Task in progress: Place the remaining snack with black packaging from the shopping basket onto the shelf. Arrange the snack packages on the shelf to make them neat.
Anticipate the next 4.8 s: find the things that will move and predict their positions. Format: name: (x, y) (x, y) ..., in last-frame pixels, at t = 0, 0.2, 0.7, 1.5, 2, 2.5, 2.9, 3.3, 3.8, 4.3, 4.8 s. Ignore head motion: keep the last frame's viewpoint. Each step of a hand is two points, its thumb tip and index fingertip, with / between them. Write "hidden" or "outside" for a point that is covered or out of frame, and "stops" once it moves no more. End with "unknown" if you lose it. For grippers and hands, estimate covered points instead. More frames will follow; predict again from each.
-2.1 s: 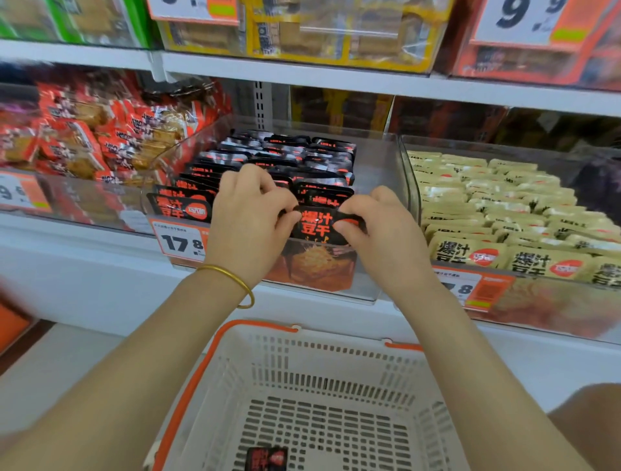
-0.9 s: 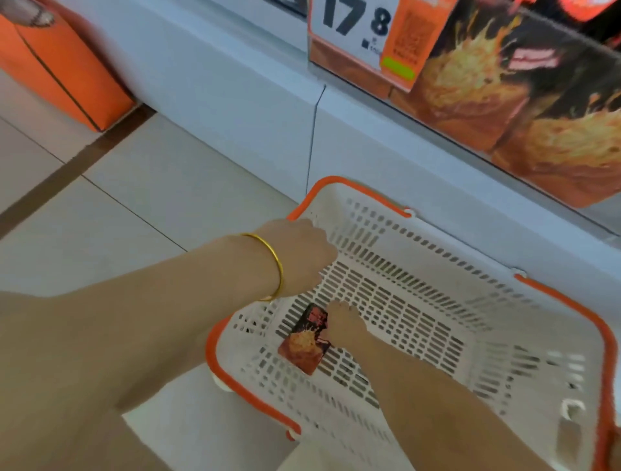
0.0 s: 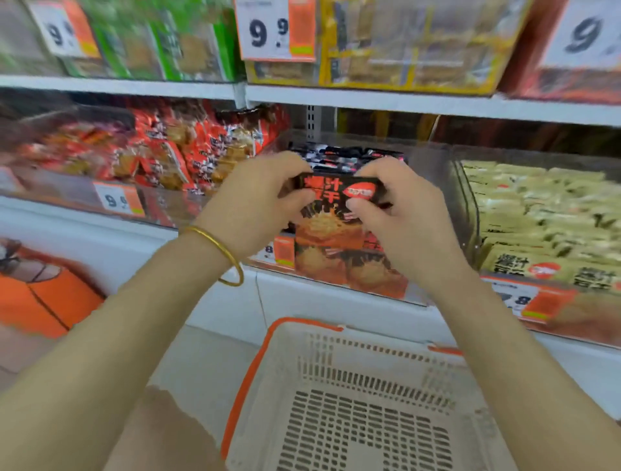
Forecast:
black dried tofu snack packet: (333, 211) (320, 197) (316, 215) hidden hidden hidden hidden hidden hidden hidden hidden
left hand: (312, 188)/(308, 187) (305, 175)/(304, 167) (304, 195)/(306, 193) (350, 207)/(342, 185) (367, 195)/(364, 177) (365, 180)/(363, 171) (365, 182)/(364, 180) (370, 186)/(369, 179) (384, 180)/(387, 183) (372, 172)/(374, 156) (358, 178)/(355, 160)
right hand: (347, 197)/(353, 183) (337, 182)/(338, 165) (331, 203)/(333, 193) (384, 199)/(390, 208) (393, 196)/(388, 206) (401, 193)/(394, 210) (410, 196)/(400, 188) (414, 195)/(404, 194) (414, 198)/(409, 195) (422, 177)/(411, 202) (416, 166)/(391, 191)

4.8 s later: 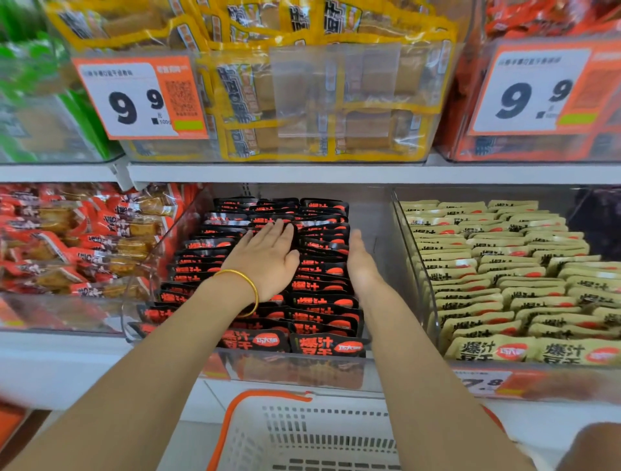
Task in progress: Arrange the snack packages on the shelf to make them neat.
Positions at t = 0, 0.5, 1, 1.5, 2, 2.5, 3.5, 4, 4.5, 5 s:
clear bin of black snack packets: (283, 282) (283, 282) (283, 282) (283, 282) (283, 282) (283, 282) (291, 274) (299, 262) (292, 262) (292, 262)
left hand: (295, 247)/(290, 220) (262, 242)/(257, 217) (264, 252)/(259, 225) (241, 229)/(230, 211) (271, 274)/(262, 242) (265, 285)/(257, 250) (270, 319)/(278, 312) (277, 305)/(285, 300) (231, 290)/(224, 253) (254, 266)/(242, 241)
right hand: (358, 224)/(336, 248) (356, 217)/(342, 240) (350, 246)/(346, 257) (351, 201)/(352, 221) (359, 243)/(351, 259) (354, 260)/(354, 268) (363, 314)/(363, 316) (366, 300)/(368, 303) (326, 267)/(346, 263) (327, 274)/(354, 248)

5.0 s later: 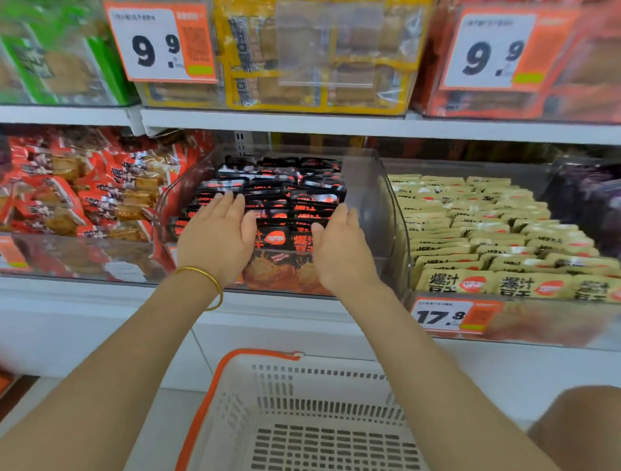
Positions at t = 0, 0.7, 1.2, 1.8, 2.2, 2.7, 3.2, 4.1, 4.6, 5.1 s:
left hand: (251, 210)/(241, 193) (493, 251)/(465, 221) (509, 225)/(489, 200) (493, 218)/(473, 197) (501, 221)/(479, 202) (518, 245)/(493, 216) (481, 217)/(463, 195) (444, 202)/(421, 181) (463, 221)/(440, 199) (513, 270)/(501, 247)
right hand: (316, 220)/(342, 203) (580, 247)/(575, 265) (572, 218)/(551, 242) (561, 215)/(550, 253) (575, 215)/(548, 256) (578, 245)/(595, 241) (527, 215)/(523, 198) (460, 196)/(458, 183) (500, 234)/(493, 214) (575, 267)/(563, 259)

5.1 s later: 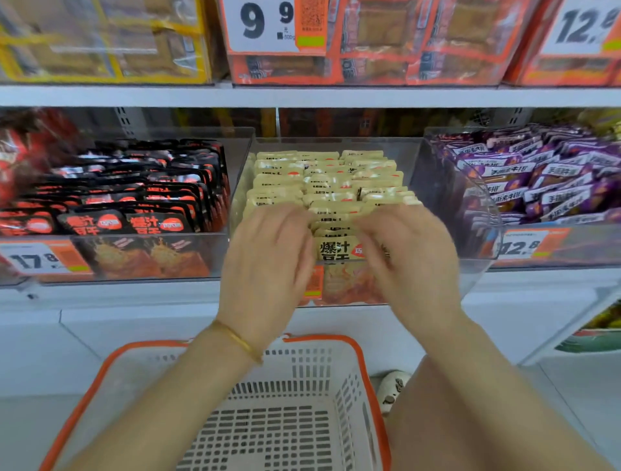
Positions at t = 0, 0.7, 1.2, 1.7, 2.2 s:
clear bin of pale yellow snack packets: (349, 214) (352, 221) (353, 219) (352, 200) (342, 202)
left hand: (307, 232)/(307, 212) (297, 265)/(304, 253) (293, 255)/(299, 253) (287, 225)/(295, 225) (260, 236)/(263, 227)
right hand: (362, 224)/(359, 218) (427, 254)/(438, 253) (425, 253)/(434, 251) (414, 224)/(422, 221) (388, 223)/(399, 215)

